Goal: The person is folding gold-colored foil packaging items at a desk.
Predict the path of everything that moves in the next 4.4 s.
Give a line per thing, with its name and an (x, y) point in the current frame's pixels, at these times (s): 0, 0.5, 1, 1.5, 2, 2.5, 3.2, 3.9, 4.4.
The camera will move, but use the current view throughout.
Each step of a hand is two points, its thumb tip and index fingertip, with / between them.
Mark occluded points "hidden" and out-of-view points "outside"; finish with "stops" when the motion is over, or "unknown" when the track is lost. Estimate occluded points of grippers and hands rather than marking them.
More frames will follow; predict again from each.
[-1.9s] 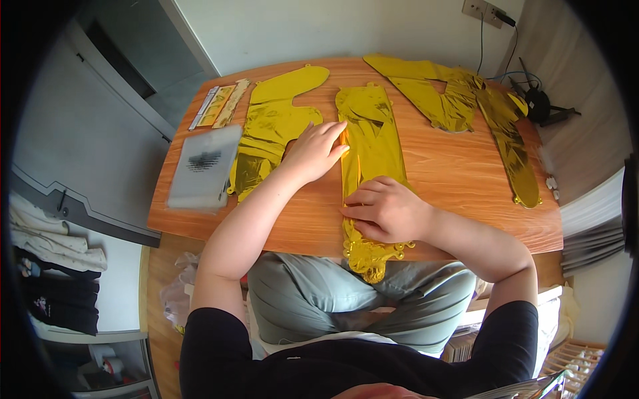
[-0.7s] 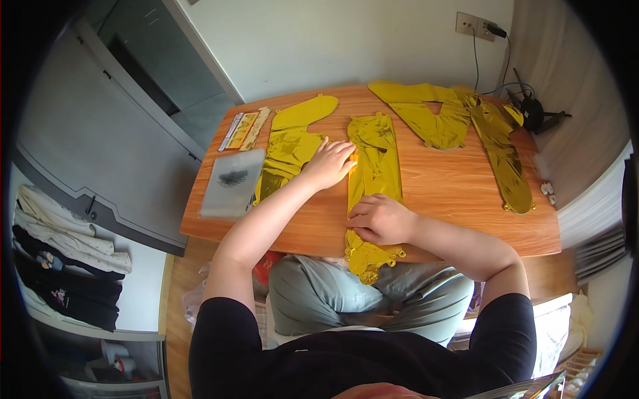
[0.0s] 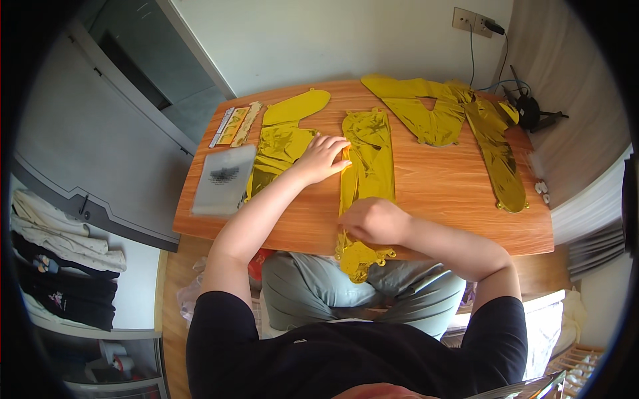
left hand: (348, 164)/(347, 142) (348, 163)/(345, 141) (347, 166)/(347, 144) (349, 165)/(349, 142) (351, 164)/(350, 142) (352, 165)/(350, 137) (369, 195)/(379, 171) (373, 215)/(381, 172) (375, 216)/(386, 178)
right hand: (352, 231)/(345, 223) (365, 187)/(374, 170) (359, 199)/(371, 171) (359, 198)/(368, 167) (350, 225)/(343, 218) (353, 231)/(343, 221) (347, 239)/(344, 223) (399, 191)/(394, 181) (397, 192)/(392, 181)

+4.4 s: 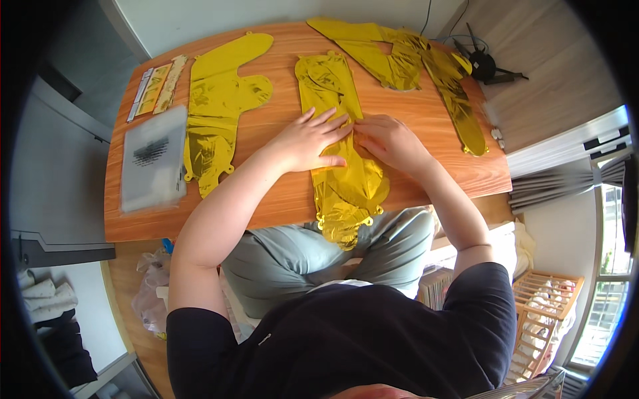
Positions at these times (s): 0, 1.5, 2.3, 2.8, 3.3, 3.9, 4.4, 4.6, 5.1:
gold foil balloon: (341, 145) (342, 151) (341, 152) (342, 153) (342, 154) (343, 174) stops
right hand: (367, 141)/(360, 129) (364, 191)/(356, 184) (361, 200)/(367, 152) (382, 182)/(378, 162) (385, 188)/(372, 174) (373, 211)/(360, 188) (370, 213)/(358, 197) (370, 214)/(359, 200) (372, 216)/(359, 202)

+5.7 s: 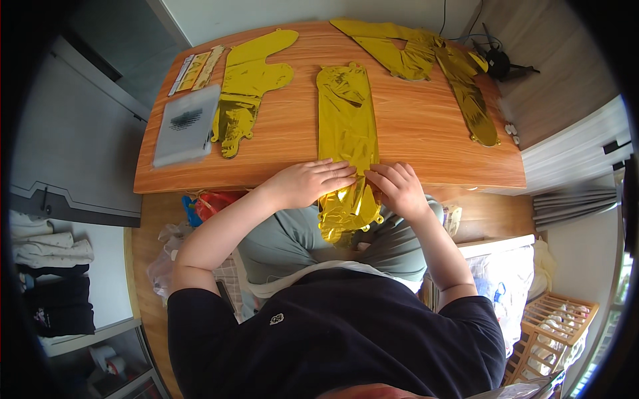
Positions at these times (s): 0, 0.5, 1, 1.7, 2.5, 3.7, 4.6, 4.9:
gold foil balloon: (348, 148) (348, 148) (348, 148) (346, 130) (342, 124) (344, 139) (344, 124) (341, 123)
left hand: (332, 188)/(353, 176) (329, 187)/(352, 178) (328, 187)/(352, 178) (330, 169)/(324, 147) (322, 172)/(315, 136) (309, 188)/(324, 178) (321, 154)/(306, 131) (336, 196)/(334, 171)
right hand: (378, 190)/(368, 170) (378, 193)/(368, 177) (371, 193)/(360, 179) (367, 166)/(371, 157) (363, 156)/(372, 143) (365, 187)/(361, 177) (358, 158)/(370, 127) (356, 159)/(367, 127)

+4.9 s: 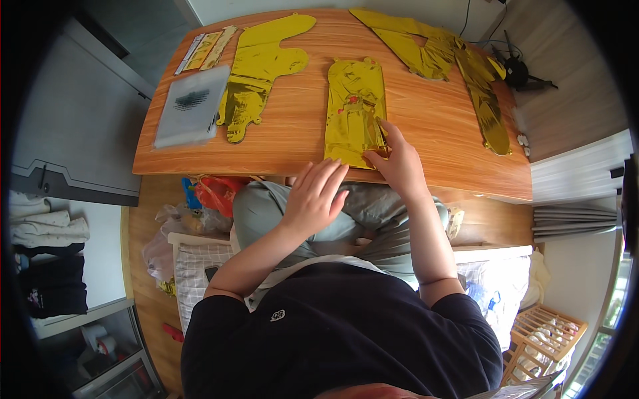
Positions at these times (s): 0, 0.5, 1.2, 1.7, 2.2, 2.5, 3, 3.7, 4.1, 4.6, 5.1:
gold foil balloon: (355, 116) (356, 117) (358, 117) (355, 117) (356, 130) (355, 132) (356, 132) (355, 131) (352, 139) (351, 142) (352, 144)
left hand: (344, 192)/(344, 166) (347, 198)/(349, 169) (359, 200)/(356, 169) (337, 189)/(353, 169) (323, 185)/(332, 180) (323, 190)/(330, 183) (321, 177)/(339, 128) (321, 173)/(349, 130) (316, 172)/(342, 135) (319, 171)/(340, 142) (319, 173)/(341, 144)
right hand: (367, 155)/(381, 122) (376, 152)/(389, 123) (388, 170)/(396, 145) (388, 182)/(388, 173) (392, 194)/(391, 188) (390, 195)/(390, 189) (383, 178)/(386, 143) (376, 172)/(376, 134) (379, 174)/(373, 141) (378, 178)/(372, 145) (384, 179)/(369, 152)

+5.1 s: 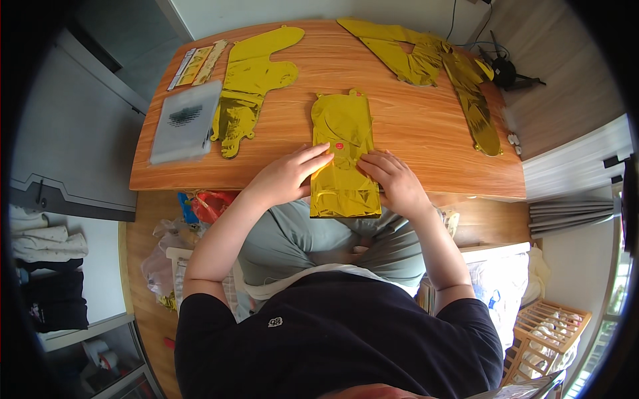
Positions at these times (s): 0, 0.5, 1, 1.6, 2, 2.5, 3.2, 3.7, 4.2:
gold foil balloon: (343, 155) (344, 155) (345, 155) (344, 141) (345, 131) (343, 136) (344, 154) stops
left hand: (313, 185)/(333, 155) (315, 185)/(332, 158) (315, 181)/(332, 160) (315, 177)/(329, 161) (323, 160)/(318, 148) (320, 172)/(324, 159) (314, 178)/(325, 170) (312, 174)/(323, 164) (309, 173)/(321, 164)
right hand: (377, 187)/(361, 161) (378, 183)/(362, 163) (373, 180)/(362, 166) (372, 172)/(364, 164) (365, 157)/(369, 159) (370, 168)/(370, 159) (378, 177)/(370, 169) (378, 172)/(369, 161) (378, 171)/(369, 162)

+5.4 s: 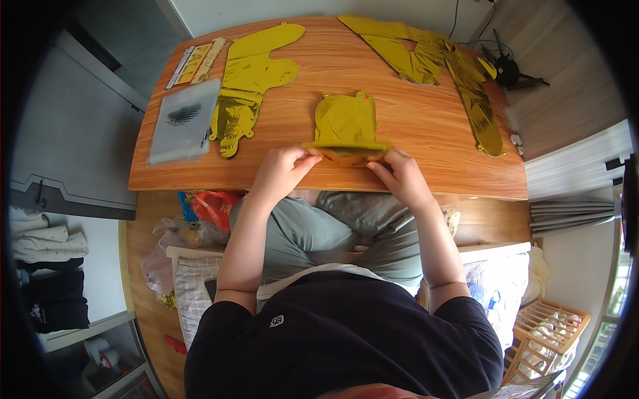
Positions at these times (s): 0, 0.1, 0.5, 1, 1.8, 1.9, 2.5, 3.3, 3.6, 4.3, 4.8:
left hand: (315, 159)/(314, 152) (317, 154)/(312, 145) (317, 152)/(304, 118) (329, 167)/(334, 146) (353, 193)/(348, 159) (353, 194)/(349, 159) (353, 194)/(350, 160) (352, 191)/(349, 156) (308, 152)/(308, 127) (320, 191)/(319, 164) (310, 132)/(311, 122)
right hand: (375, 170)/(370, 157) (374, 165)/(373, 147) (373, 154)/(393, 117) (372, 151)/(385, 113) (376, 170)/(376, 152) (375, 172)/(375, 153) (379, 162)/(382, 158) (378, 161)/(391, 141) (349, 146)/(350, 116) (329, 150)/(332, 115) (328, 151)/(331, 114)

